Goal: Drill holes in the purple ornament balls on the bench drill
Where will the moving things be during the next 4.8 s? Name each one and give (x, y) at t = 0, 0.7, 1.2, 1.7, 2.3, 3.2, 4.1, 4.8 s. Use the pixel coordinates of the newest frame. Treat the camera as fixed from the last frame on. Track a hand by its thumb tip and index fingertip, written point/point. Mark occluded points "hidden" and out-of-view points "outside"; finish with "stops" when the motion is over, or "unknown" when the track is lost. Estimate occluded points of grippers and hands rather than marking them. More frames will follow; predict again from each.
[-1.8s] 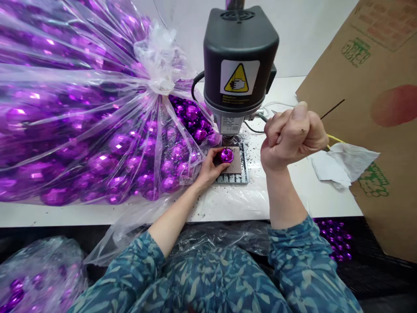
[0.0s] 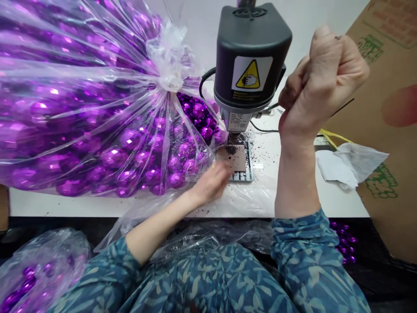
purple faceted ornament ball: hidden (214, 133) (220, 161) (224, 160) (226, 153) (231, 155) (232, 154) (230, 233)
metal drill feed lever: (275, 105) (277, 106) (276, 106) (280, 106) (283, 108) (277, 113) (272, 122) (274, 110)
left hand: (225, 176)/(234, 176) (220, 138)/(217, 123) (212, 159)/(216, 149) (230, 167)/(220, 152) (230, 158)/(224, 143) (236, 161)/(228, 147) (236, 161)/(229, 148) (234, 251)/(234, 229)
right hand: (325, 28)/(316, 77) outside/(313, 81) (324, 24)/(314, 83) outside/(316, 82) (392, 39)/(312, 87) (324, 79)/(301, 128) (284, 135)/(286, 155) (323, 43)/(311, 93)

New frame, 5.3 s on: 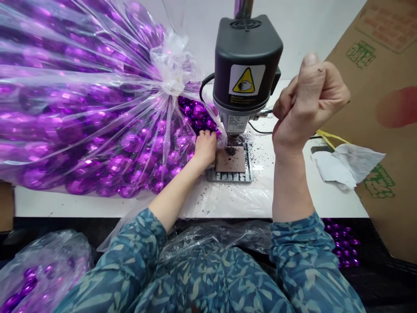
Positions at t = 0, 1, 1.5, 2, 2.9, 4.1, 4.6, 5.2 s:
purple faceted ornament ball: hidden (219, 157) (225, 154) (230, 156) (230, 154) (224, 233) hidden hidden
metal drill feed lever: (270, 111) (274, 112) (276, 109) (275, 110) (270, 121) (271, 112) stops
left hand: (211, 142)/(217, 138) (222, 158)/(215, 149) (227, 157)/(221, 147) (235, 160)/(227, 148) (236, 160)/(227, 148) (222, 245)/(225, 232) (211, 153)/(220, 148) (215, 150)/(217, 145)
right hand: (317, 53)/(297, 102) (349, 63)/(296, 106) (348, 38)/(301, 82) (331, 30)/(300, 92) (289, 122)/(285, 148) (330, 56)/(297, 103) (336, 55)/(300, 100) (354, 41)/(301, 104)

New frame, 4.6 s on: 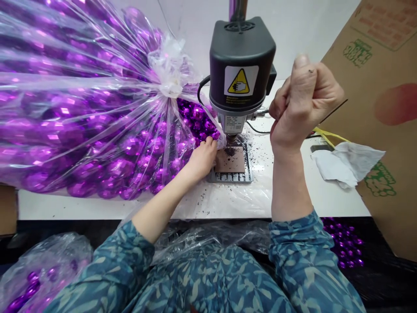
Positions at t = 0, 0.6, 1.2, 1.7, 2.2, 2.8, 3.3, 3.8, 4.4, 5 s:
purple faceted ornament ball: hidden (220, 156) (222, 155) (225, 153) (230, 156) (230, 156) (230, 155) (230, 156) (227, 172) hidden
metal drill feed lever: (267, 111) (268, 111) (270, 112) (270, 111) (270, 111) (269, 113) (266, 118) (265, 122) (265, 112) (266, 112)
left hand: (210, 154)/(219, 149) (213, 151)/(216, 146) (222, 154)/(218, 146) (228, 155)/(221, 146) (235, 161)/(227, 149) (236, 163)/(228, 149) (236, 162)/(227, 149) (236, 162)/(227, 149) (234, 181)/(226, 167) (225, 185)/(236, 183)
right hand: (324, 55)/(295, 99) (340, 40)/(295, 103) (313, 60)/(291, 105) (313, 59)/(293, 106) (333, 61)/(295, 107) (312, 62)/(293, 115) (293, 109)/(286, 140) (279, 128)/(283, 149) (325, 47)/(294, 103) (317, 57)/(290, 105)

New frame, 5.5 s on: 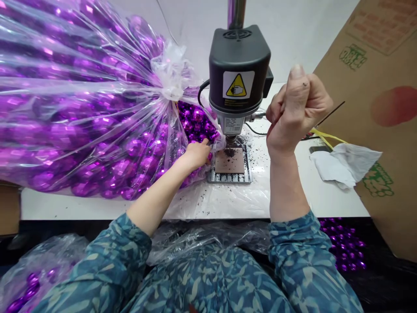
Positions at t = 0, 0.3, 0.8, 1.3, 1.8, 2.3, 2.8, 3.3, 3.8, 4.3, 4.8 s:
purple faceted ornament ball: hidden (213, 141) (225, 165) (219, 155) (224, 153) (227, 154) (226, 154) (229, 157) stops
left hand: (206, 160)/(207, 154) (215, 147)/(218, 134) (216, 155)/(222, 156) (225, 157)/(215, 149) (229, 157)/(220, 148) (231, 160)/(223, 149) (231, 159)/(222, 149) (230, 163)/(226, 151) (233, 163)/(225, 152) stops
right hand: (301, 67)/(281, 112) (298, 69)/(279, 112) (312, 67)/(285, 111) (313, 70)/(288, 113) (312, 63)/(290, 114) (307, 64)/(288, 112) (303, 68)/(287, 113) (299, 72)/(288, 114) (319, 73)/(289, 115) (292, 105)/(281, 136) (276, 127)/(279, 150)

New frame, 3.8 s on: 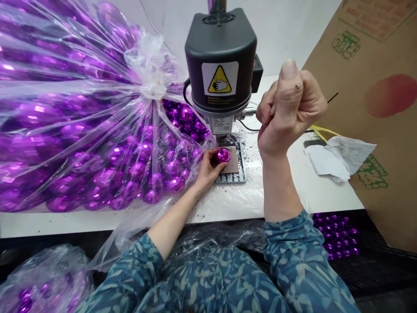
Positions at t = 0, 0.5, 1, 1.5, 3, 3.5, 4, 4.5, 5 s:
purple faceted ornament ball: hidden hidden hidden hidden (200, 144) (216, 165) (213, 157) (217, 155) (219, 156)
metal drill feed lever: (254, 111) (253, 115) (254, 120) (253, 116) (254, 112) (255, 113) (258, 113) stops
left hand: (227, 163)/(218, 151) (227, 163)/(218, 151) (227, 162)/(219, 151) (228, 162)/(218, 151) (204, 153)/(202, 137) (215, 163)/(214, 158) (213, 160)/(208, 150) (218, 161)/(213, 146) (222, 160)/(218, 150)
right hand: (314, 60)/(281, 112) (283, 100)/(274, 135) (268, 126)/(272, 149) (276, 95)/(273, 135) (293, 58)/(276, 109) (294, 61)/(278, 110) (294, 66)/(278, 113) (292, 69)/(280, 114) (294, 66)/(281, 115)

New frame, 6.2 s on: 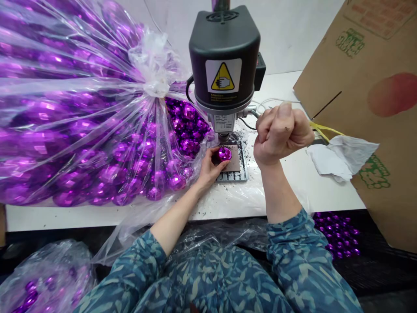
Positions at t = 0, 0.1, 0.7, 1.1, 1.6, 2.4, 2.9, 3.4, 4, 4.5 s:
purple faceted ornament ball: (224, 154) (224, 154) (224, 154) (224, 166) hidden hidden hidden hidden hidden hidden
purple faceted ornament ball: hidden hidden hidden hidden hidden (221, 166) (219, 152) (224, 154) stops
metal drill feed lever: (255, 115) (256, 117) (255, 123) (255, 106) (255, 105) (257, 107) (257, 107) (256, 108) (254, 114) (255, 119)
left hand: (230, 160)/(220, 150) (231, 160)/(220, 149) (231, 160)/(220, 149) (230, 172)/(221, 161) (221, 231)/(219, 221) (221, 166)/(217, 157) (222, 155)/(214, 147) (229, 161)/(221, 148) stops
right hand: (281, 109)/(275, 138) (277, 113)/(275, 141) (263, 133)/(271, 155) outside/(290, 77) (288, 28)/(287, 79) (329, 14)/(285, 89) (291, 32)/(285, 89) (313, 14)/(287, 93) (284, 101)/(276, 133) (269, 124)/(270, 146)

